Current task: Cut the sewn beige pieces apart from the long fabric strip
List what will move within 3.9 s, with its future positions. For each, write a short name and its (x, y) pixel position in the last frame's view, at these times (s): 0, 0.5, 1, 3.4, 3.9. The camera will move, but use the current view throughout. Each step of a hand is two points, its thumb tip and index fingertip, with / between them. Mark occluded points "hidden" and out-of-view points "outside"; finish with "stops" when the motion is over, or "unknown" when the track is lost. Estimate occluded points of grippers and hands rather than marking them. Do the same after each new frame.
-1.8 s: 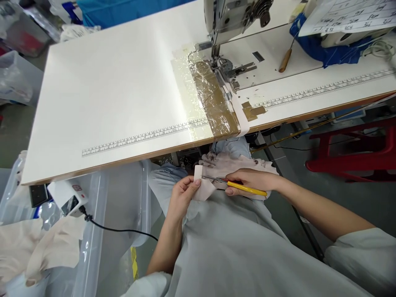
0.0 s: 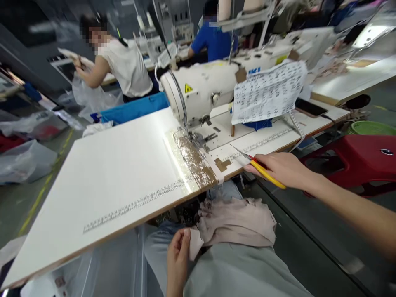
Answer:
red and yellow scissors: (255, 164) (218, 135) stops
sewn beige fabric piece: (207, 233) (213, 236) (222, 240) (216, 154) (206, 163)
right hand: (241, 168)/(260, 172) (219, 136)/(226, 136) (212, 228)/(210, 215) unknown

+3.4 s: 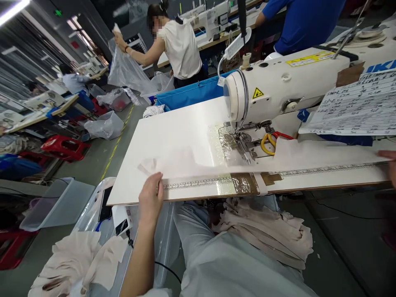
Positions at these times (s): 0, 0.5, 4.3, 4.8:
sewn beige fabric piece: (266, 163) (250, 170) (241, 174) (265, 178)
left hand: (160, 179)/(163, 173) (175, 194)/(170, 182) unknown

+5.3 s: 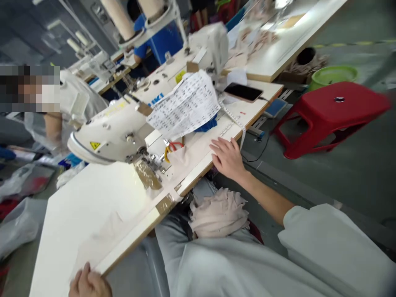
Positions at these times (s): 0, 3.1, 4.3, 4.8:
sewn beige fabric piece: (162, 195) (163, 194) (155, 200) (161, 192)

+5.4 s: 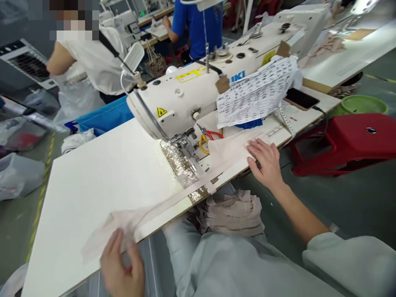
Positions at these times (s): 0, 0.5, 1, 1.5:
sewn beige fabric piece: (192, 189) (189, 214) (203, 211) (178, 227)
left hand: (133, 243)/(122, 227) (133, 254)/(131, 252) (173, 241)/(172, 231) (215, 227)/(220, 226)
right hand: (249, 158)/(246, 147) (246, 182)/(241, 180) (231, 211)/(233, 212) (232, 222)/(232, 219)

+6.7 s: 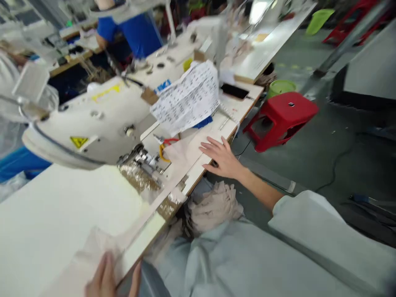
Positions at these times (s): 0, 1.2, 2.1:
sewn beige fabric piece: (158, 200) (165, 248) (165, 248)
left hand: (133, 261)/(121, 255) (207, 225)/(210, 219) (205, 217)/(208, 216)
right hand: (203, 165)/(200, 150) (215, 205)/(218, 206) (216, 201)/(219, 202)

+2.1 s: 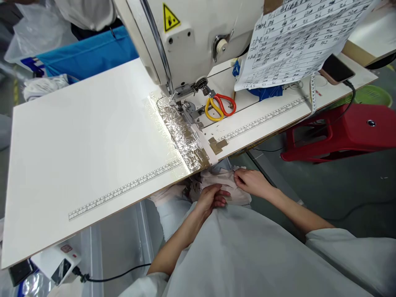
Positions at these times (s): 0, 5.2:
sewn beige fabric piece: (228, 188) (185, 160)
left hand: (222, 186)/(223, 187) (143, 197)/(137, 190)
right hand: (236, 179)/(237, 181) (248, 145)/(246, 131)

